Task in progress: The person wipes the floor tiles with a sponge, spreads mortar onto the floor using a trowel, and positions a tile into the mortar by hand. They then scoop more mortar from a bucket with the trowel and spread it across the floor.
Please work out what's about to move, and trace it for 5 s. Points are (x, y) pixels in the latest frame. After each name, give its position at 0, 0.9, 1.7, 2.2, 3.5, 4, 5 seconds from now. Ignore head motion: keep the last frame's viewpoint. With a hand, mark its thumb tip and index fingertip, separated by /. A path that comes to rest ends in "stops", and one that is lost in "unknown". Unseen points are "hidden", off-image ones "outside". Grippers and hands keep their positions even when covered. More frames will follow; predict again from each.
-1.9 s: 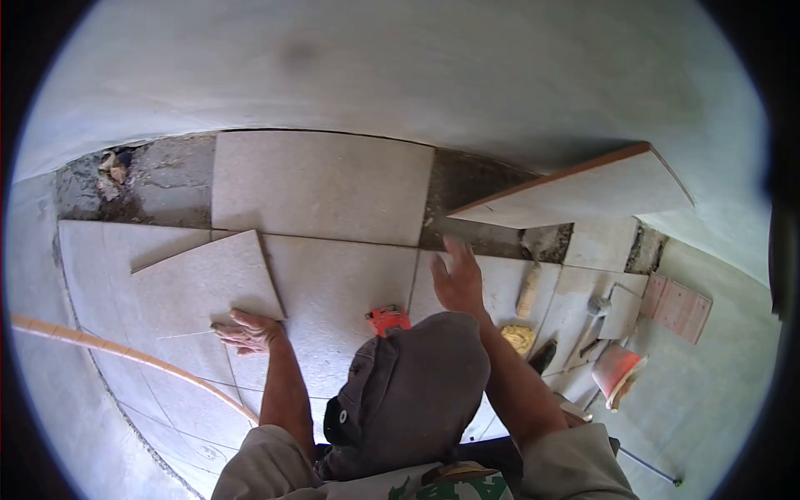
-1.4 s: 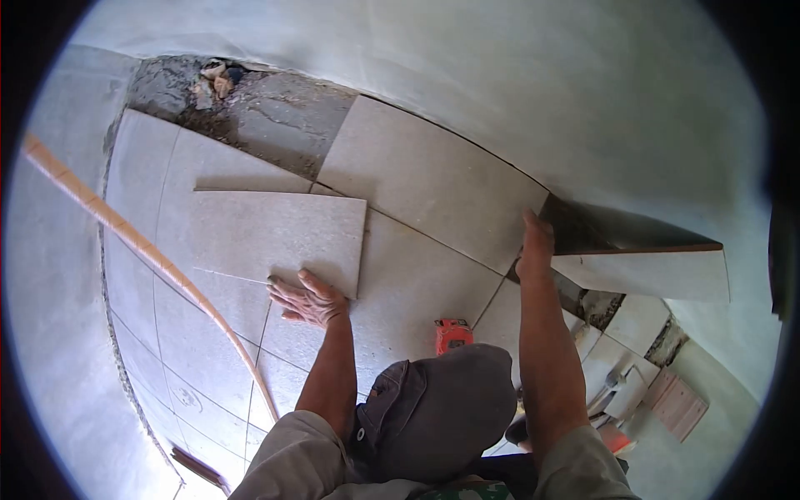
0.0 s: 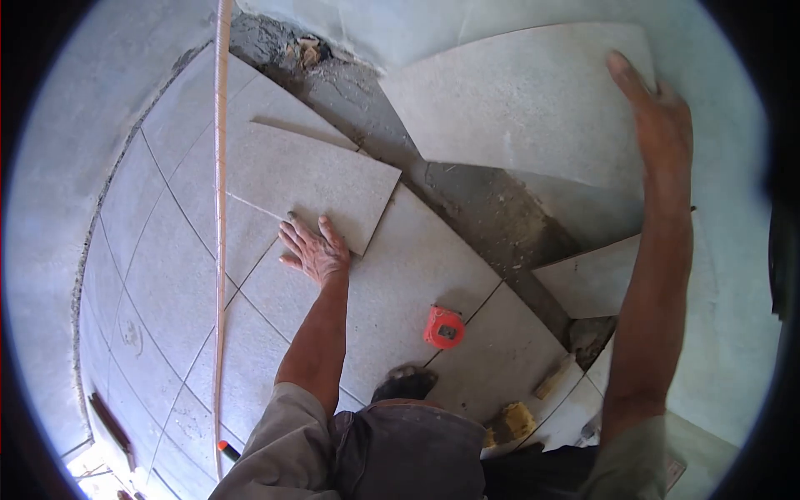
large beige cut floor tile: (525, 102) (489, 85) (500, 85) (500, 85) hidden hidden hidden
large beige cut floor tile: (594, 278) (594, 278) (594, 278) (637, 287) (492, 139) (511, 124) (511, 124)
wooden-handled trowel: (575, 355) (575, 355) (575, 355) (575, 355) (575, 355) (575, 355) (609, 407)
right hand: (606, 60)/(628, 71) (510, 36)/outside (707, 245)/(734, 242) (683, 253)/(703, 255) (560, 72)/(561, 45) (576, 320)/(597, 312) (601, 429)/(608, 423)

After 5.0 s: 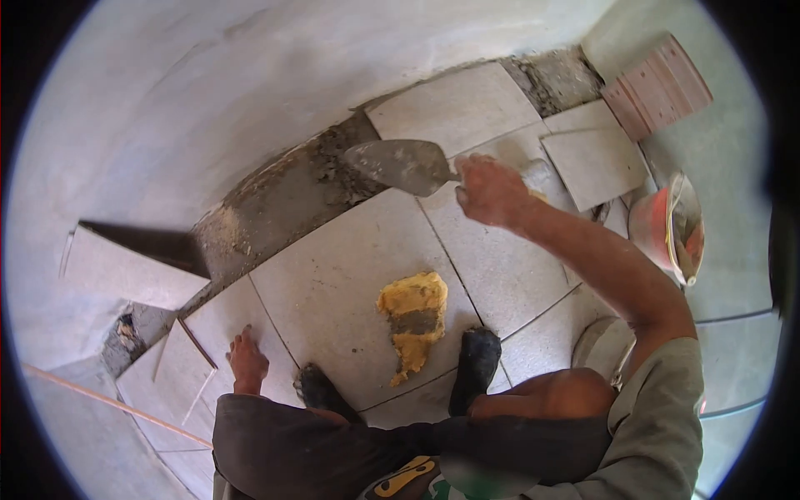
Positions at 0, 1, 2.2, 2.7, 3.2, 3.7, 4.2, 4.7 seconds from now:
wooden-handled trowel: (428, 170) (519, 157) (638, 438) (631, 425) (655, 435) (624, 291) (589, 243) (493, 188)
gray mortar bucket: (606, 350) (606, 350) (606, 350) (609, 363) (630, 365) (514, 252) (470, 242) (468, 238)
left hand: (255, 352)/(247, 329) (441, 307)/(447, 286) (652, 320)/(635, 322) (667, 328)/(656, 323) (665, 297)/(646, 295) (453, 130)/(462, 145) (372, 159)/(394, 180) (336, 151)/(364, 177)
right hand: (465, 188)/(468, 170) (518, 184)/(528, 166) (638, 432)/(631, 434) (634, 425)/(629, 423) (676, 422)/(666, 416) (623, 307)/(614, 309) (580, 257)/(581, 262) (482, 226)/(510, 215)

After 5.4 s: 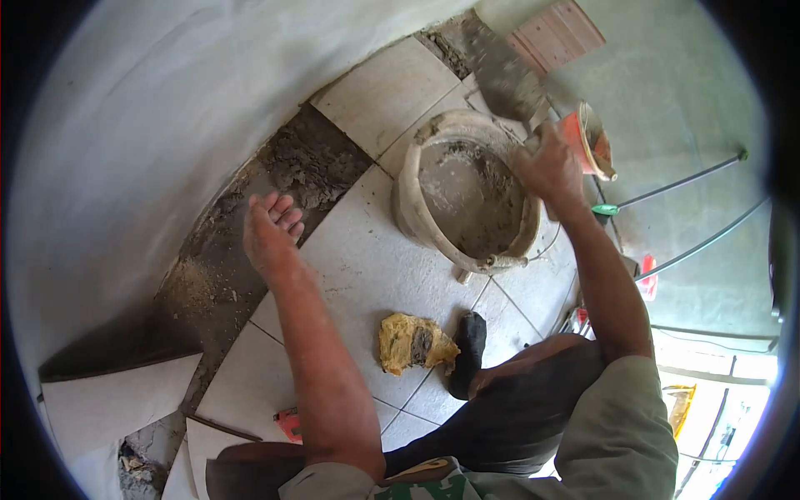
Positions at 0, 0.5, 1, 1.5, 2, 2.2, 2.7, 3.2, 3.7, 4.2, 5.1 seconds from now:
wooden-handled trowel: (519, 100) (541, 185) (513, 186) (587, 152) (539, 192) (531, 164) (535, 199) (524, 227) (517, 247) (520, 247) (521, 199)
gray mortar bucket: (466, 191) (466, 191) (463, 193) (460, 191) (464, 190) (469, 190) (490, 197) (493, 201) (498, 203) (500, 202) (470, 195)
wooden-handled mallet: (465, 272) (465, 272) (501, 260) (528, 264) stops
left hand: (254, 198)/(274, 195) (356, 190)/(351, 193) (409, 201)/(392, 197) (408, 174)/(391, 171) (405, 171)/(402, 168) (430, 171)/(413, 163) (482, 177)/(459, 167) (491, 181)/(467, 171) (503, 185)/(476, 172) (500, 183)/(477, 172) (372, 119)/(353, 126)
right hand: (522, 157)/(538, 139) (524, 200)/(526, 208) (505, 222)/(511, 217) (587, 195)/(594, 185) (569, 217)/(567, 210) (561, 192)/(561, 185) (563, 238)/(557, 228) (555, 255)/(549, 242) (539, 275)/(534, 260) (542, 274)/(536, 262) (547, 236)/(546, 233)

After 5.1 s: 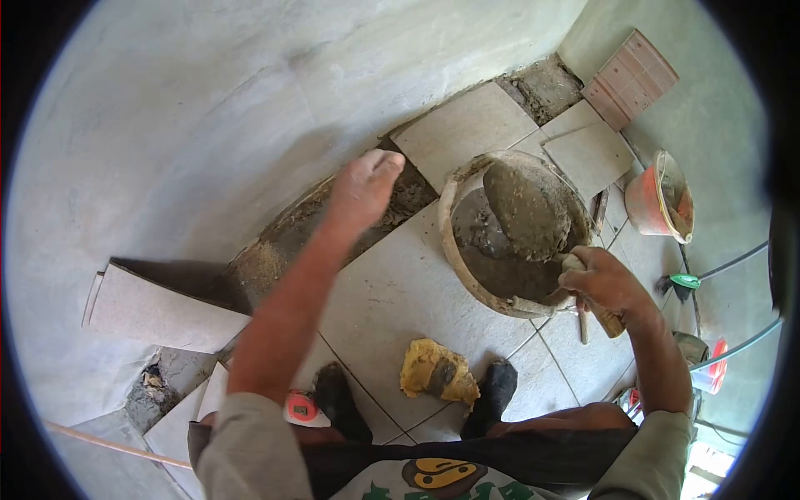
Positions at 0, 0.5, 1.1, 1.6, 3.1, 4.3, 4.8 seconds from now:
wooden-handled trowel: (544, 237) (342, 218) (298, 265) (311, 246) (304, 270) (291, 277) (293, 280)
left hand: (392, 150)/(390, 156) (262, 205)/(272, 208) (238, 268)/(249, 267) (239, 281)/(247, 281) stops
right hand: (566, 280)/(570, 279) (346, 261)/(364, 253) (315, 309)/(318, 293) (312, 291)/(327, 274) (311, 304)/(321, 290) (299, 304)/(313, 294) (302, 306)/(314, 296)

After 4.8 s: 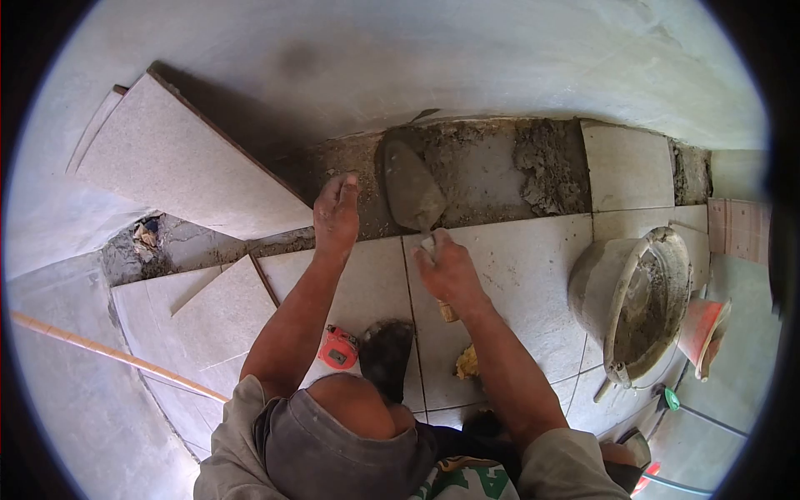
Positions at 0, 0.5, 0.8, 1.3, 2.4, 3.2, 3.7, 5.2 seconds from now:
wooden-handled trowel: (419, 210) (430, 208) (498, 200) (683, 226) (647, 325) (645, 339) (650, 337) (546, 189)
left hand: (352, 179)/(354, 180) (365, 179)/(364, 179) (358, 182)/(362, 183) (417, 179)/(416, 175) (641, 308)/(611, 312) (637, 332)/(610, 332) (623, 313)/(591, 314) (488, 339)/(476, 324)
right hand: (419, 250)/(434, 243) (434, 253)/(449, 242) (489, 236)/(505, 229) (680, 291)/(690, 274) (645, 353)/(649, 342) (636, 371)/(641, 366) (646, 375)/(643, 376) (527, 236)/(544, 230)

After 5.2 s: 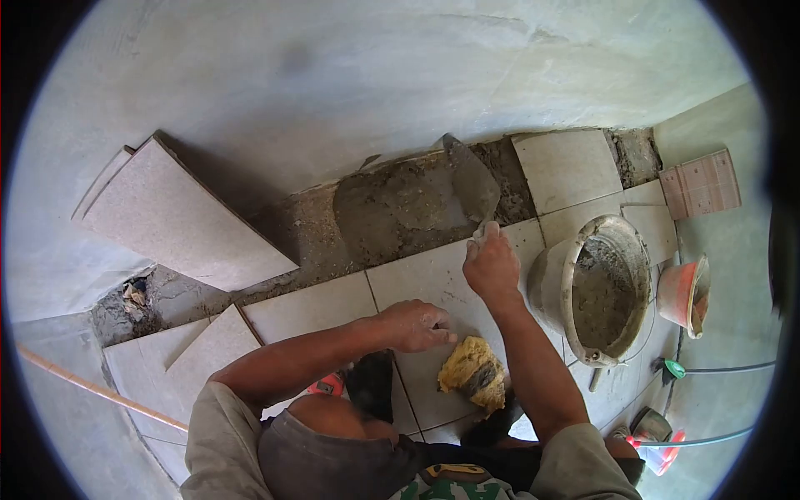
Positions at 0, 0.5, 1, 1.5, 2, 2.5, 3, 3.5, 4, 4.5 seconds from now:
wooden-handled trowel: (479, 203) (455, 210) (410, 226) (482, 202) (500, 194) (434, 215) (441, 213) (499, 199) (439, 225) (477, 213)
left hand: (453, 341)/(442, 333) (453, 330)/(443, 323) (456, 331)/(440, 327) (457, 333)/(437, 329) (433, 318)/(416, 317) (432, 320)/(413, 318) (439, 322)/(417, 321) (436, 317)/(414, 316) (438, 331)/(415, 329) (438, 340)/(414, 335)
right hand: (470, 246)/(486, 238) (455, 249)/(468, 240) (421, 259)/(436, 253) (482, 223)/(497, 226) (496, 206)/(501, 223) (432, 230)/(439, 243) (441, 239)/(456, 239) (494, 211)/(499, 224) (436, 245)/(448, 248) (479, 239)/(494, 237)

